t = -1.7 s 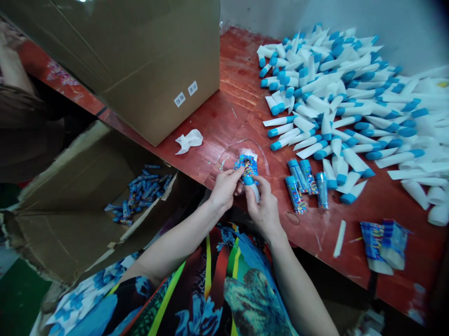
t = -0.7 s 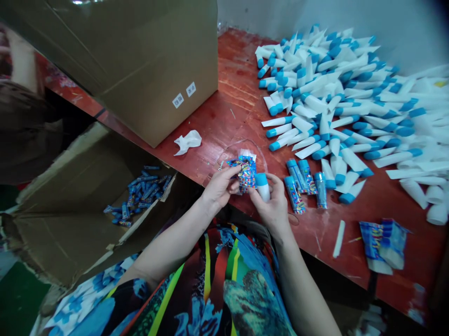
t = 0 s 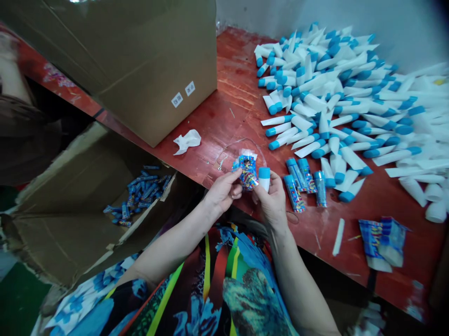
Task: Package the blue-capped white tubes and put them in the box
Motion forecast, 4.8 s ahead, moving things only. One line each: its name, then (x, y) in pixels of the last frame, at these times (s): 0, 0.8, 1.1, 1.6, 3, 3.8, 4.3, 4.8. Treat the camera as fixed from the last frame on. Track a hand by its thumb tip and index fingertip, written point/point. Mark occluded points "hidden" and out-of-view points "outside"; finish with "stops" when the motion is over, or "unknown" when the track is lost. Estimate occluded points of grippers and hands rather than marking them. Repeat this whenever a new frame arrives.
white tube with blue cap: (264, 180) (258, 183) (260, 181) hidden (256, 193) (250, 188) (246, 180) (277, 184)
blue printed plastic sleeve: (246, 175) (245, 176) (244, 176) (248, 178) (242, 175) (237, 174) (247, 181) (276, 189)
left hand: (247, 168)/(241, 180) (248, 170)/(237, 185) (247, 170)/(237, 185) (248, 169)/(241, 182) (247, 166)/(241, 184) (253, 176)/(248, 188) (257, 177)/(253, 189) (243, 177)/(235, 179)
right hand: (252, 179)/(263, 172) (246, 185)/(255, 178) (249, 183)/(261, 174) unknown

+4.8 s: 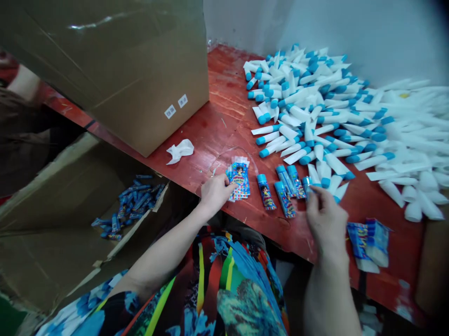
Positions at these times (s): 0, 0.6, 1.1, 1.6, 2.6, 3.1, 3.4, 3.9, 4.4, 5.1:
white tube with blue cap: hidden hidden hidden (290, 175) (251, 178) (250, 181) (254, 180) (253, 181) (251, 188) (240, 198)
blue printed plastic sleeve: (239, 177) (235, 176) (229, 173) (231, 175) (235, 176) (232, 177) (233, 175) (229, 177) (231, 180) (229, 181)
left hand: (236, 184)/(228, 187) (232, 184)/(228, 188) (224, 178)/(222, 190) (230, 176)/(226, 184) (243, 182)/(228, 191) (235, 181)/(227, 189) (236, 179)/(230, 188) (234, 172)/(234, 186) (231, 171)/(224, 186) (231, 169)/(225, 186)
right hand: (308, 193)/(306, 187) (320, 185)/(308, 171) (314, 179)/(305, 172) (275, 174)/(281, 173) (244, 178)/(245, 172) (236, 184)/(239, 179) (238, 181)/(244, 177) (239, 178)/(243, 179) (244, 185)/(242, 177) (235, 201)/(238, 182)

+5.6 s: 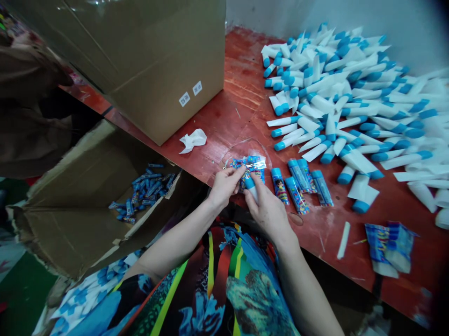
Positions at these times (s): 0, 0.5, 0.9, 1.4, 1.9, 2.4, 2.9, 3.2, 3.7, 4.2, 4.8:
white tube with blue cap: (252, 189) (258, 187) (254, 187) (244, 187) (246, 187) (247, 183) (245, 183) (245, 178) (287, 172) (289, 158) (289, 158)
blue printed plastic sleeve: (240, 170) (243, 166) (242, 158) (233, 157) (233, 161) (243, 175) (245, 182) (246, 180) (289, 173) (292, 159) (292, 159)
left hand: (248, 164)/(241, 180) (259, 171)/(250, 184) (251, 168)/(246, 184) (245, 166)/(243, 181) (242, 164)/(244, 178) (249, 171)/(247, 191) (249, 168)/(247, 181) (253, 171)/(249, 183) (289, 189)/(275, 179) (243, 161)/(237, 153) (239, 172)/(238, 167)
right hand: (247, 191)/(249, 172) (248, 187)/(253, 176) (254, 194)/(253, 183) (249, 193)/(248, 180) (248, 195)/(244, 182) (245, 189)/(245, 181) (247, 202)/(247, 183) (247, 197)/(251, 187) (306, 186)/(302, 179) (278, 133)/(283, 138) (286, 148)/(278, 145)

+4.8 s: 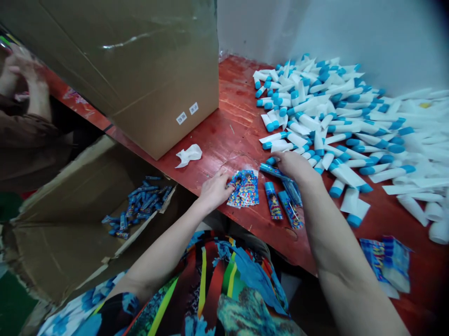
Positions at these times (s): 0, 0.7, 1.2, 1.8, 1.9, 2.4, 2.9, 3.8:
white tube with blue cap: (279, 157) (257, 170) (240, 173) (254, 180) (254, 186) (265, 190) (259, 196) (242, 207)
blue printed plastic sleeve: hidden (239, 182) (234, 183) (237, 170) (238, 179) (239, 182) (241, 185) (234, 189)
left hand: (233, 186)/(232, 181) (228, 192)/(230, 189) (228, 184)/(227, 185) (226, 172)/(223, 167) (225, 173)/(226, 169) (233, 191)/(231, 198) (246, 187)/(239, 196) (236, 179)/(231, 190)
right hand: (278, 163)/(270, 159) (248, 168)/(256, 171) (238, 177)/(234, 171) (245, 180)/(246, 175) (246, 188)/(244, 181) (257, 189)/(255, 180) (242, 192)/(248, 184) (245, 203)/(245, 189)

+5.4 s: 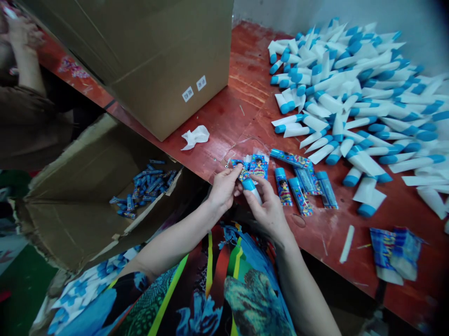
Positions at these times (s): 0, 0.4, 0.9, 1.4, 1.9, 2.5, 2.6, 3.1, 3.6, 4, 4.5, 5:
white tube with blue cap: (252, 190) (254, 192) (262, 182) (266, 183) (262, 187) (257, 194) (258, 195) (255, 191) (248, 191) (246, 190) (244, 186) (244, 184)
blue printed plastic sleeve: (241, 170) (243, 172) (248, 173) (251, 175) (243, 177) (243, 175) (244, 176) (242, 168) (235, 166) (232, 165) (242, 181) (245, 186)
left hand: (245, 161)/(241, 175) (247, 164)/(241, 179) (251, 167)/(246, 181) (251, 171)/(245, 184) (244, 168)/(240, 179) (246, 168)/(239, 179) (247, 168)/(239, 180) (256, 172)/(249, 187) (249, 172)/(245, 186) (246, 169)/(246, 185) (248, 172)/(241, 184) (250, 177)/(244, 191)
right hand: (245, 192)/(246, 177) (246, 194)/(246, 176) (250, 182)/(263, 165) (255, 182)/(268, 167) (256, 186)/(260, 173) (252, 196)/(252, 179) (251, 195)/(252, 178) (248, 189)/(249, 178) (252, 194)/(251, 184) (249, 192)/(247, 182) (248, 199)/(247, 184) (247, 201)/(250, 196)

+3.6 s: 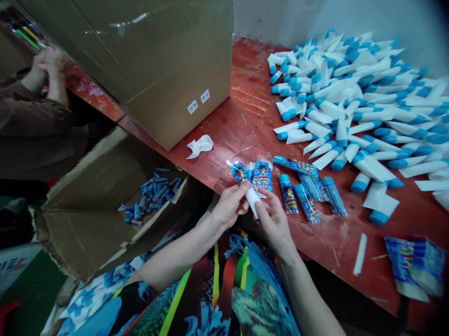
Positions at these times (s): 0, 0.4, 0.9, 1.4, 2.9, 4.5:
white tube with blue cap: (288, 194) (288, 194) (288, 194) (288, 194) (293, 191) (297, 171)
blue printed plastic sleeve: (289, 197) (289, 197) (289, 197) (289, 197) (295, 195) (298, 175)
white tube with blue cap: (294, 165) (294, 165) (294, 165) (294, 165) (341, 182) (324, 168)
blue printed plastic sleeve: (297, 166) (297, 166) (297, 166) (297, 166) (343, 186) (325, 172)
white tube with blue cap: (253, 199) (250, 197) (248, 194) (248, 192) (310, 204) (312, 180)
blue printed plastic sleeve: (239, 174) (236, 173) (246, 189) (249, 194) (312, 206) (314, 186)
bunch of tubes in blue printed sleeves: (317, 193) (317, 193) (317, 193) (317, 193) (317, 186) (311, 177)
left hand: (253, 180)/(249, 193) (250, 177)/(250, 192) (252, 180)/(245, 191) (254, 185)/(249, 199) (302, 196)/(292, 198) (313, 179)/(290, 152)
right hand: (256, 202)/(256, 191) (254, 199)/(252, 190) (253, 207)/(251, 192) (251, 209)/(254, 204) (338, 179)/(338, 173) (314, 175)/(305, 164)

